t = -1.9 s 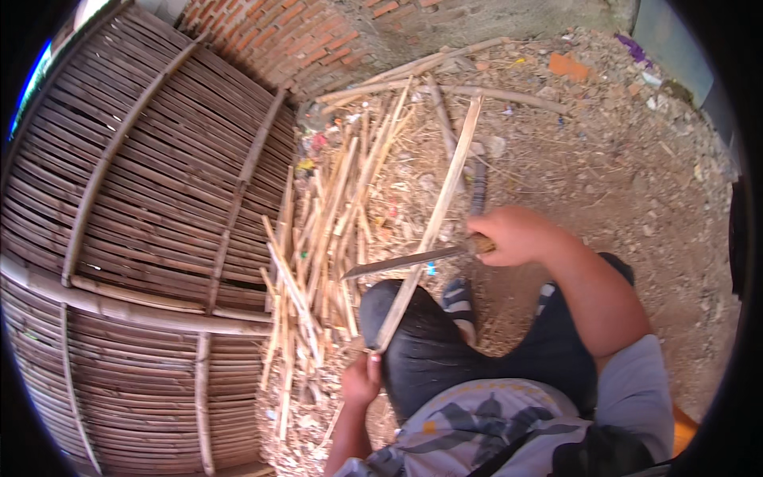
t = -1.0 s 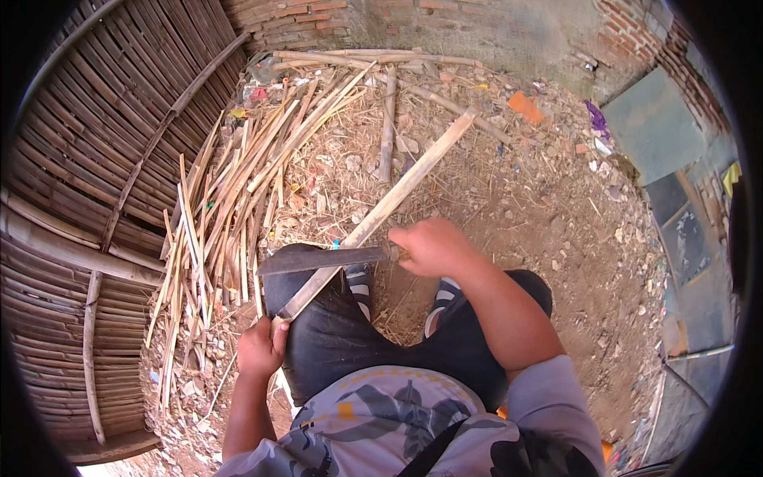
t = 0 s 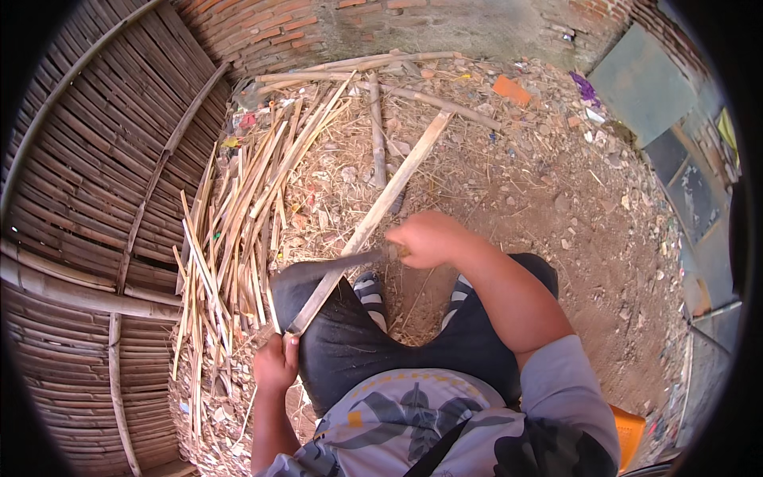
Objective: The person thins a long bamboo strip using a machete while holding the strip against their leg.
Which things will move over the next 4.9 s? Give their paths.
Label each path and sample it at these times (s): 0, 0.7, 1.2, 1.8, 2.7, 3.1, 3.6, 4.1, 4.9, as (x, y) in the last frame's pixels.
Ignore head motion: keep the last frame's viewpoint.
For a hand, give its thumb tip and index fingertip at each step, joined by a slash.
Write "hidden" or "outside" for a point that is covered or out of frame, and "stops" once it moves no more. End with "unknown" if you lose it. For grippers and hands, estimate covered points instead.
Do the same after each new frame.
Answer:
machete with wooden handle: (342, 264) (358, 212) (347, 265) (351, 240) (342, 250) (375, 180) (382, 162) (380, 165) (352, 220)
right hand: (408, 254)/(403, 242) (418, 232)/(419, 220) (408, 255)/(407, 243) (404, 249)/(402, 231) (403, 258)/(405, 240) (419, 223)/(419, 207) (422, 214)/(424, 199) (419, 218)/(423, 206) (406, 246)/(404, 228)

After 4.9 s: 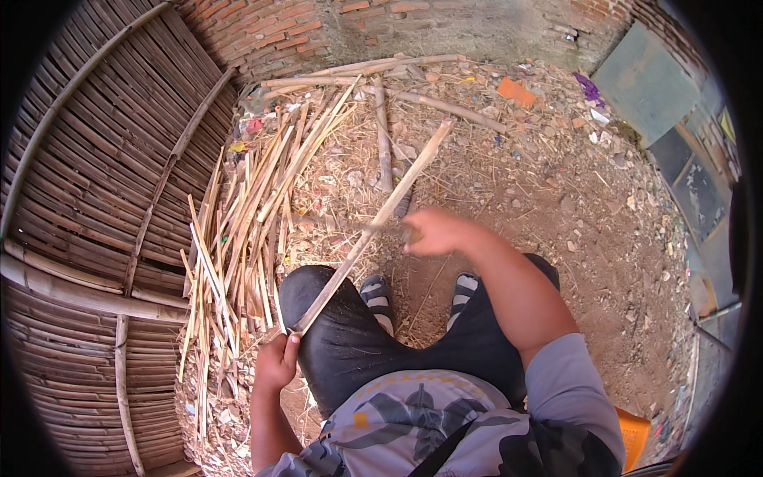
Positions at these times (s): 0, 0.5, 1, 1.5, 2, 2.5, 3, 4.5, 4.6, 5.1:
long bamboo strip: (377, 223) (376, 221) (377, 227) (373, 219) (375, 224) (365, 216) (374, 224) (374, 217) (370, 217) (373, 268)
machete with wooden handle: (355, 225) (370, 200) (381, 181) (377, 173) (381, 188) (371, 204) (371, 213) (354, 268) (369, 206) (370, 212)
left hand: (297, 337)/(288, 353) (297, 336)/(288, 354) (298, 335)/(289, 352) (296, 336)/(290, 352) (297, 335)/(289, 353) (296, 335)/(291, 353) (298, 336)/(290, 353) (295, 337)/(290, 352) (297, 336)/(291, 350) (302, 352)/(280, 359)
right hand: (409, 250)/(407, 232) (416, 233)/(420, 218) (423, 220)/(424, 207) (421, 223)/(423, 209) (419, 232)/(420, 215) (416, 241)/(418, 228) (418, 243)/(421, 231) (406, 273)/(405, 256) (416, 239)/(419, 226) (431, 233)/(429, 213)

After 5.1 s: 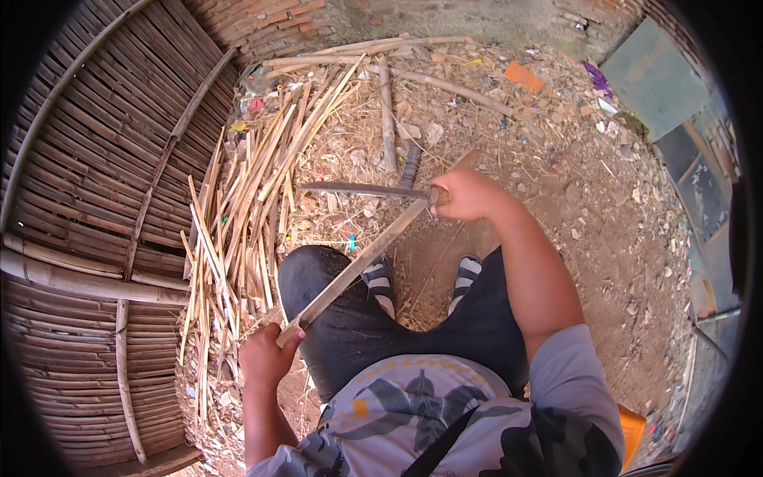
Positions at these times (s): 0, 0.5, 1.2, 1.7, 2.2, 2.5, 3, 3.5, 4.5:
long bamboo strip: (376, 248) (369, 216) (365, 218) (366, 221) (375, 216) (371, 212) (367, 208) (368, 209) (356, 211)
machete with wooden handle: (373, 191) (350, 238) (354, 204) (344, 229) (339, 256) (354, 195) (333, 246) (327, 279) (334, 245)
left hand: (302, 335)/(279, 341) (308, 344)/(293, 355) (308, 339)/(295, 351) (308, 343)/(297, 347) (303, 342)/(295, 355) (301, 340)/(295, 353) (302, 339)/(296, 353) (301, 339)/(296, 354) (302, 332)/(297, 346)
right hand: (436, 213)/(434, 193) (417, 242)/(420, 225) (414, 225)/(415, 215) (412, 240)/(412, 225) (407, 251)/(406, 233) (413, 227)/(415, 212) (399, 256)/(400, 239) (394, 266)/(394, 251) (398, 246)/(391, 243)

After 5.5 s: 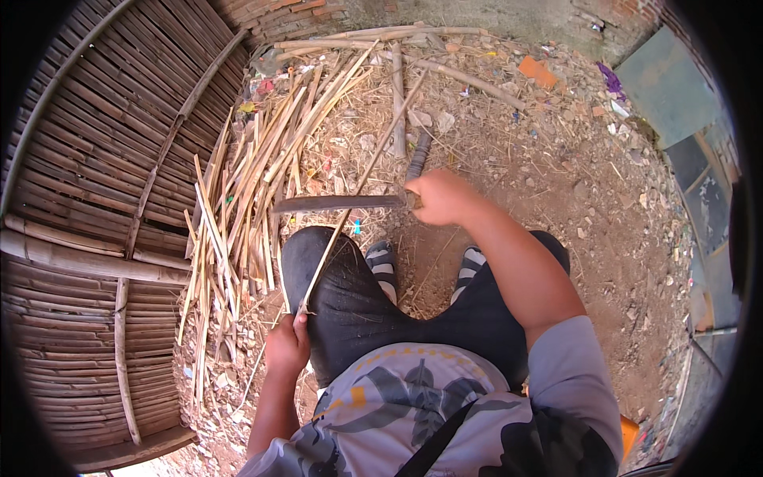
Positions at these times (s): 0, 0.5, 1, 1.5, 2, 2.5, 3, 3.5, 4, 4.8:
long bamboo strip: (360, 186) (368, 187) (373, 185) (376, 187) (377, 181) (379, 185) (378, 184) (377, 183) (373, 184) (372, 188)
machete with wooden handle: (347, 203) (375, 159) (389, 123) (408, 111) (347, 213) (336, 241) (336, 243) (333, 254) (335, 229) (364, 184)
right hand: (418, 208)/(413, 200) (430, 190)/(430, 182) (435, 178)/(436, 172) (437, 168)/(440, 155) (412, 213)/(418, 195) (410, 219)/(404, 209) (411, 217)/(404, 208) (409, 219)/(402, 208) (406, 223)/(407, 213) (421, 204)/(422, 194)

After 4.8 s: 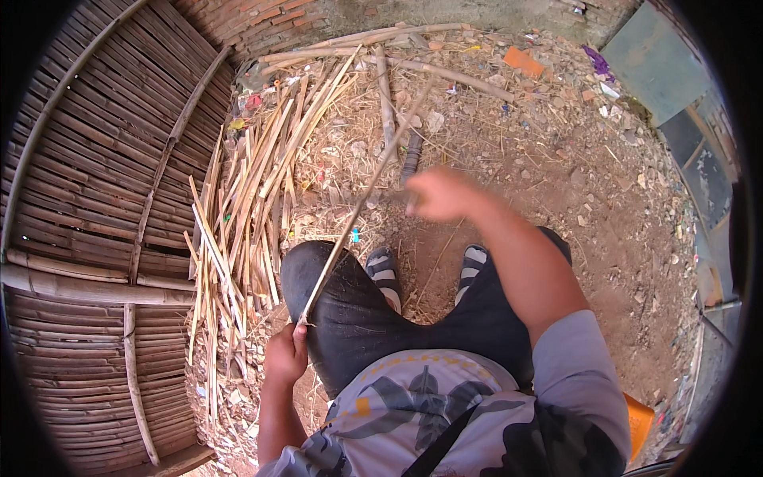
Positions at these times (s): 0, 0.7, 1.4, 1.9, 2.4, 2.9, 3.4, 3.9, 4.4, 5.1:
machete with wooden handle: (355, 198) (340, 227) (388, 118) (353, 219) (341, 265) (333, 242) (337, 214) (380, 151) (402, 118) (383, 134)
right hand: (414, 213)/(414, 203) (406, 228)/(404, 218) (422, 177)/(426, 168) (414, 220)/(414, 207) (405, 240)/(407, 221) (404, 233)/(405, 219) (405, 225)/(409, 213) (426, 186)/(433, 178) (435, 173)/(440, 165) (429, 181)/(437, 174)

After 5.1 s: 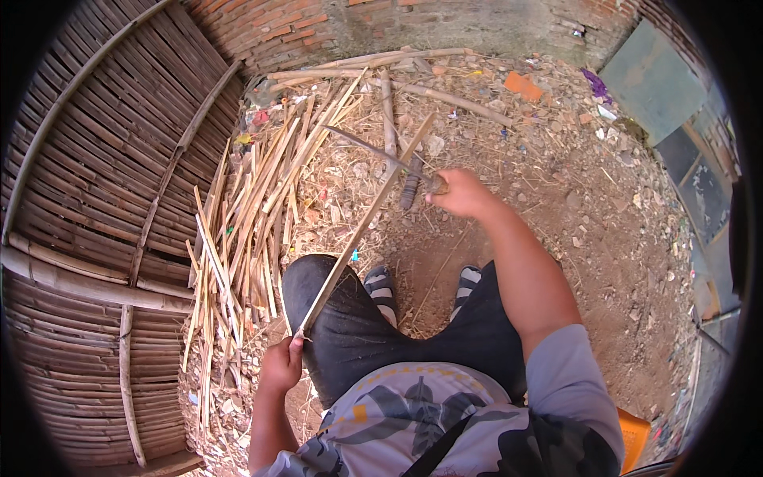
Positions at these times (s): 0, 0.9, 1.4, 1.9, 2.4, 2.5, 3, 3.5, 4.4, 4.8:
machete with wooden handle: (385, 155) (337, 259) (385, 157) (418, 126) (440, 117) (430, 117) (389, 158) (348, 239) (377, 190) (396, 158)
right hand: (427, 201)/(434, 194) (408, 245)/(404, 239) (427, 200)/(432, 191) (452, 179)/(457, 166) (465, 170)/(474, 161) (463, 171)/(471, 162) (445, 191)/(445, 181) (414, 239)/(410, 227) (434, 219)/(434, 203) (444, 204)/(448, 195)

